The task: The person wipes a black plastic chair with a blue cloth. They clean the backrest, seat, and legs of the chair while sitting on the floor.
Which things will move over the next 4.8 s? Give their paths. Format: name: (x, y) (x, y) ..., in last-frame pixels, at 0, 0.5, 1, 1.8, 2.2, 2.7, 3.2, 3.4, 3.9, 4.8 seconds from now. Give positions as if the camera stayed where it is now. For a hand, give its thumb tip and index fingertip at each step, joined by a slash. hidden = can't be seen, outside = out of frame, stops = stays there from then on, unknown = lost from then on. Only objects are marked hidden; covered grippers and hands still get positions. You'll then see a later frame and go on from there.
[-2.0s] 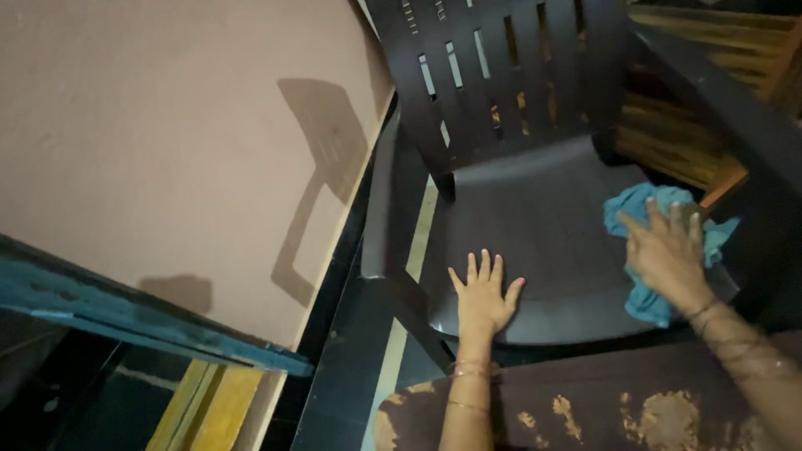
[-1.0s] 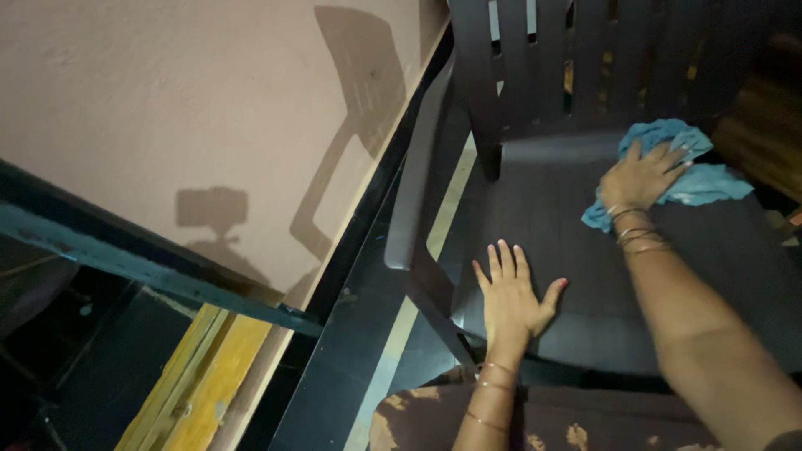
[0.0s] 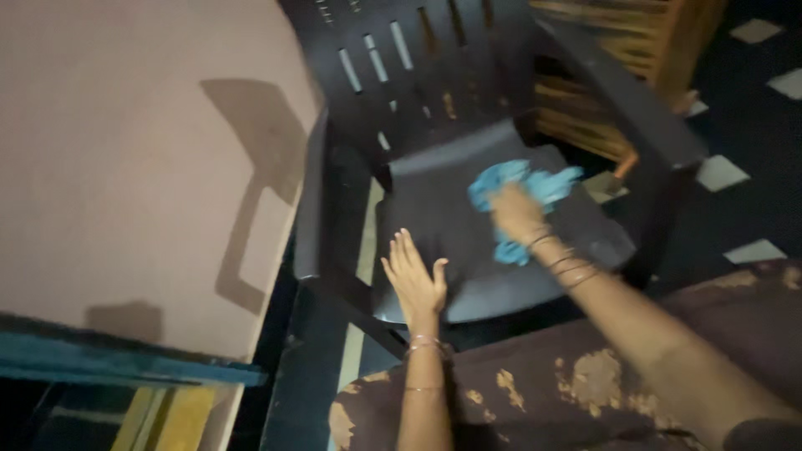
blue cloth: (519, 194) (508, 231) (484, 249) (533, 252) (479, 265) (572, 243) (580, 247) (598, 239) (580, 242) (550, 187)
left hand: (445, 254)/(400, 231) (430, 252)/(405, 241) (430, 262)/(405, 240) (443, 275)/(416, 254) (423, 271)/(402, 255) (429, 265)/(406, 257) (431, 265)/(408, 256) (437, 266)/(409, 255) (494, 277)/(465, 251) (494, 275)/(463, 249)
right hand: (494, 209)/(488, 201) (489, 242)/(478, 229) (461, 264)/(457, 247) (499, 274)/(500, 259) (455, 297)/(453, 279) (525, 264)/(531, 256) (545, 258)/(545, 242) (572, 254)/(572, 238) (560, 238)/(552, 227) (520, 187)/(520, 180)

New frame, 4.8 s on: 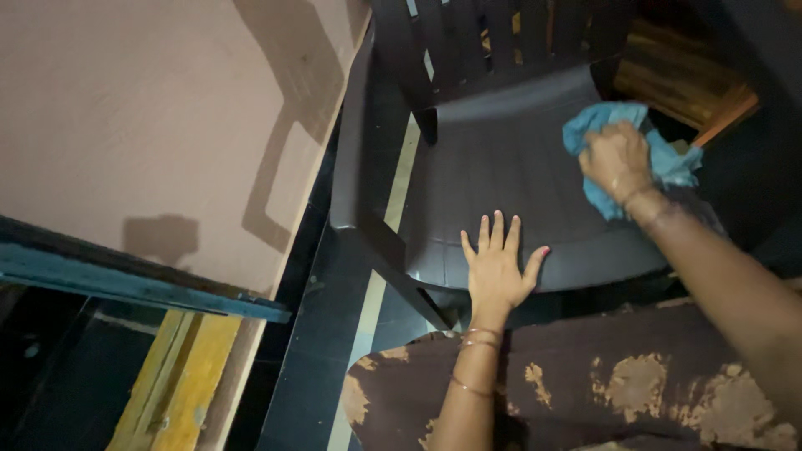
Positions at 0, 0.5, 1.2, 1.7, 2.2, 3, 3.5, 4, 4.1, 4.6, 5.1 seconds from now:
blue cloth: (624, 157) (630, 236) (592, 152) (590, 252) (544, 199) (456, 193) (589, 112) (456, 231) (491, 221) (596, 220) (576, 242)
left hand: (545, 250)/(513, 216) (544, 252)/(515, 218) (544, 249)/(515, 216) (538, 252)/(513, 218) (540, 250)/(513, 217) (557, 252)/(490, 202) (563, 243)/(503, 202) (534, 264)/(497, 209) (521, 244)/(481, 203) (479, 230)/(446, 211) (455, 214)/(431, 193)
right hand: (587, 153)/(588, 144) (603, 239)/(595, 219) (563, 144)/(555, 130) (586, 269)/(566, 245) (523, 185)/(510, 167) (429, 193)/(417, 184) (583, 109)/(587, 80) (453, 226)/(449, 211) (468, 231)/(463, 213) (583, 206)/(571, 188) (577, 240)/(556, 219)

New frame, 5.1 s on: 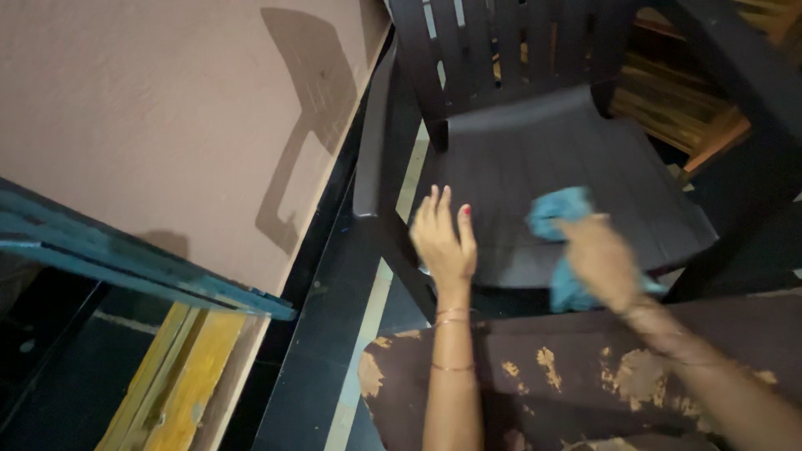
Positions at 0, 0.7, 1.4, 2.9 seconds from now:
blue cloth: (576, 244) (589, 237) (640, 188) (726, 104)
black plastic chair: (526, 132) (524, 142) (483, 104) (474, 90)
left hand: (465, 211)/(443, 192) (358, 232)/(365, 206) (645, 261)/(568, 197) (534, 170)/(503, 150)
right hand: (577, 242)/(559, 222) (592, 264)/(587, 247) (652, 180)/(635, 155) (709, 94)/(741, 72)

